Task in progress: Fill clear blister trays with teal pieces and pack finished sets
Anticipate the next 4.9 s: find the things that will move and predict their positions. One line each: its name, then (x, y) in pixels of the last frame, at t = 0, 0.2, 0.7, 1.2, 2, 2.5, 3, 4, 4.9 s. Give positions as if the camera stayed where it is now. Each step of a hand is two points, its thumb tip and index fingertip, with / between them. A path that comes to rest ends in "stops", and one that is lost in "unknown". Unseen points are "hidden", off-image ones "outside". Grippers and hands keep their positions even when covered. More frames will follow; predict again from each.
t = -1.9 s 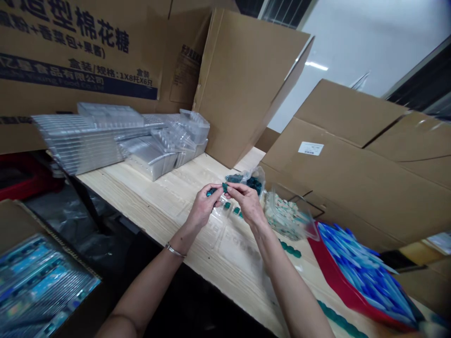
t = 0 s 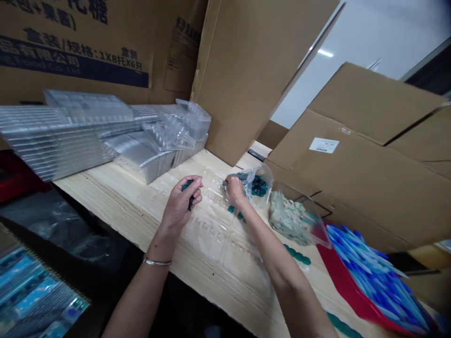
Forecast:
handful of teal pieces: (188, 192) (190, 196) (186, 193) (189, 192) (198, 191) (197, 192) (210, 173) (197, 171) (203, 178)
small teal piece: hidden hidden hidden hidden (209, 181) (208, 185) (223, 173) hidden hidden
left hand: (202, 181)/(200, 180) (196, 178)/(196, 178) (182, 179)/(184, 179) (186, 178)/(187, 178) (206, 187)/(207, 184) (204, 189)/(206, 186) (219, 173)/(220, 170) (197, 158)/(202, 161) (211, 164)/(211, 165)
right hand: (226, 182)/(226, 184) (225, 183)/(225, 184) (205, 186)/(203, 184) (198, 189)/(197, 183) (210, 185)/(208, 178) (211, 190)/(209, 180) (226, 172)/(225, 168) (217, 175)/(216, 173) (216, 164)/(215, 161)

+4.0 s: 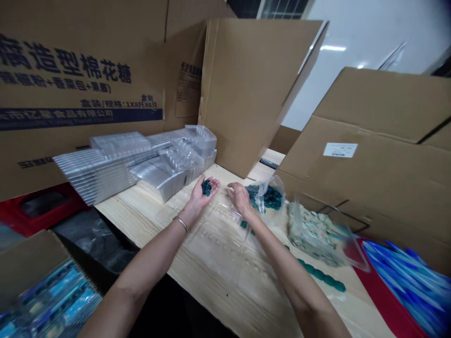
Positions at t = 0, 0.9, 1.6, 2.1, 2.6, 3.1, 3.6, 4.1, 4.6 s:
small teal piece: hidden (220, 180) (222, 181) (223, 181) (226, 182) (225, 182) (225, 191) hidden hidden
left hand: (206, 175)/(210, 177) (218, 179)/(219, 181) (223, 184)/(221, 182) (222, 184)/(223, 180) (218, 180)/(222, 182) (222, 184)/(219, 183) (214, 178)/(214, 181) (213, 177)/(215, 185) (218, 180)/(219, 181)
right hand: (227, 189)/(225, 187) (223, 180)/(223, 176) (225, 183)/(223, 179) (227, 184)/(226, 181) (231, 184)/(229, 180) (228, 181)/(227, 179) (226, 189)/(223, 190) (214, 184)/(213, 182) (219, 181)/(218, 178)

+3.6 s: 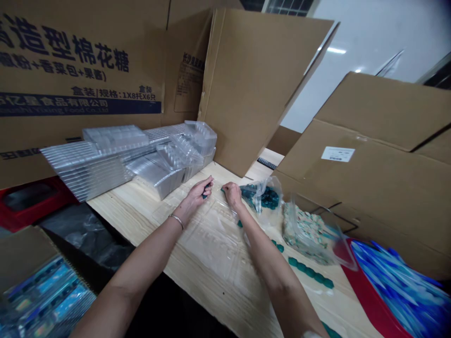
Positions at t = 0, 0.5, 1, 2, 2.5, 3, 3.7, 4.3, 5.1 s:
left hand: (213, 177)/(213, 180) (212, 176)/(213, 184) (217, 180)/(218, 180) (211, 177)/(213, 179) (205, 176)/(209, 178) (201, 174)/(203, 178) (202, 172)/(204, 177) (217, 177)/(216, 179) (219, 182)/(219, 183)
right hand: (224, 188)/(221, 188) (213, 183)/(212, 181) (219, 181)/(217, 177) (223, 179)/(223, 177) (218, 185)/(215, 186) (200, 191)/(199, 186) (214, 181)/(215, 178) (219, 178)/(217, 177) (221, 182)/(219, 185)

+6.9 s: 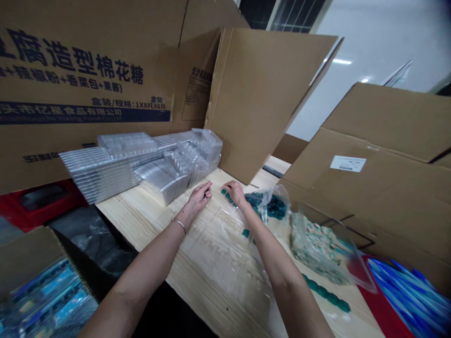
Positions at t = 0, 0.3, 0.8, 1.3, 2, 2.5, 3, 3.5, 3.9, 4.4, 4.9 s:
handful of teal pieces: (206, 192) (207, 191) (204, 191) (205, 192) (205, 191) (213, 193) (217, 202) (211, 214) (206, 222) (170, 215) (167, 203)
small teal piece: hidden hidden hidden hidden hidden (221, 184) (226, 199) (223, 211) (215, 222) (202, 201) (192, 194)
left hand: (213, 182)/(210, 185) (211, 181)/(210, 185) (204, 181)/(208, 184) (207, 183)/(209, 185) (202, 180)/(208, 182) (219, 181)/(220, 185) (226, 202)/(228, 199) (220, 212)/(223, 208) (211, 223)/(215, 218) (183, 209)/(183, 207) (171, 189)/(170, 188)
right hand: (223, 185)/(223, 188) (219, 184)/(219, 186) (218, 188)/(218, 189) (219, 188)/(218, 190) (211, 186)/(208, 186) (223, 185)/(220, 182) (228, 201)/(225, 197) (225, 213)/(222, 208) (218, 226)/(214, 218) (201, 200)/(201, 198) (194, 194)/(191, 195)

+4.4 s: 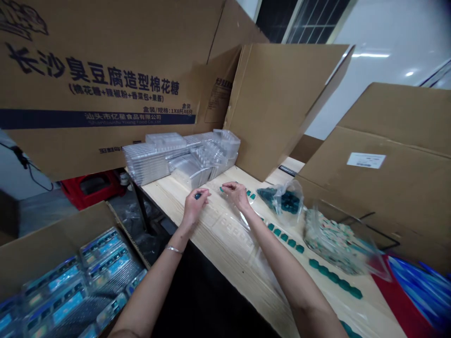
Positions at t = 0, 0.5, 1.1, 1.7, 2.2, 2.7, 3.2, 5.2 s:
handful of teal pieces: (198, 195) (196, 186) (197, 187) (201, 190) (204, 191) (204, 187) (206, 189) (214, 193)
small teal piece: (222, 189) (212, 184) (213, 185) hidden hidden hidden hidden hidden
left hand: (209, 191)/(208, 191) (200, 175)/(199, 175) (200, 178)/(199, 175) (197, 178)/(204, 176) (207, 179)/(208, 177) (214, 181)/(215, 179) (215, 186)/(216, 180) (232, 194)/(229, 193)
right hand: (221, 188)/(221, 187) (214, 185)/(211, 185) (212, 184)/(211, 186) (205, 185)/(201, 184) (214, 180)/(211, 180) (219, 182)/(216, 184) (219, 184)/(218, 183) (305, 239)/(296, 241)

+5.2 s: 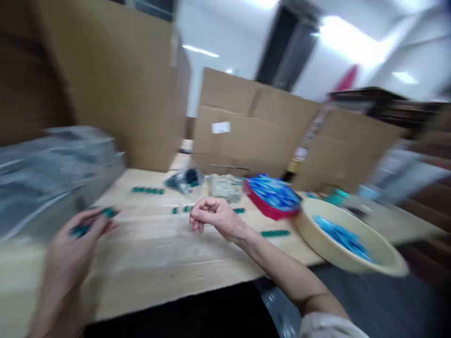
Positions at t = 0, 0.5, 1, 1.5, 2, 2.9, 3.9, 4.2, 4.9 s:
handful of teal pieces: (81, 230) (146, 227) (201, 225) (154, 238) (70, 235) (57, 240) hidden hidden (54, 240)
small teal piece: (109, 213) (164, 214) (214, 215) (173, 224) (119, 202) (108, 207) hidden hidden (106, 209)
small teal piece: hidden hidden hidden hidden hidden hidden (66, 213) (64, 215) (117, 206)
right hand: (195, 213)/(194, 217) (410, 209)/(402, 211) (315, 184)/(311, 181) (183, 227)/(175, 224) (118, 203)/(117, 202) (105, 208)/(106, 210) (68, 213)/(73, 207) (71, 217)/(69, 214) (113, 206)/(115, 207)

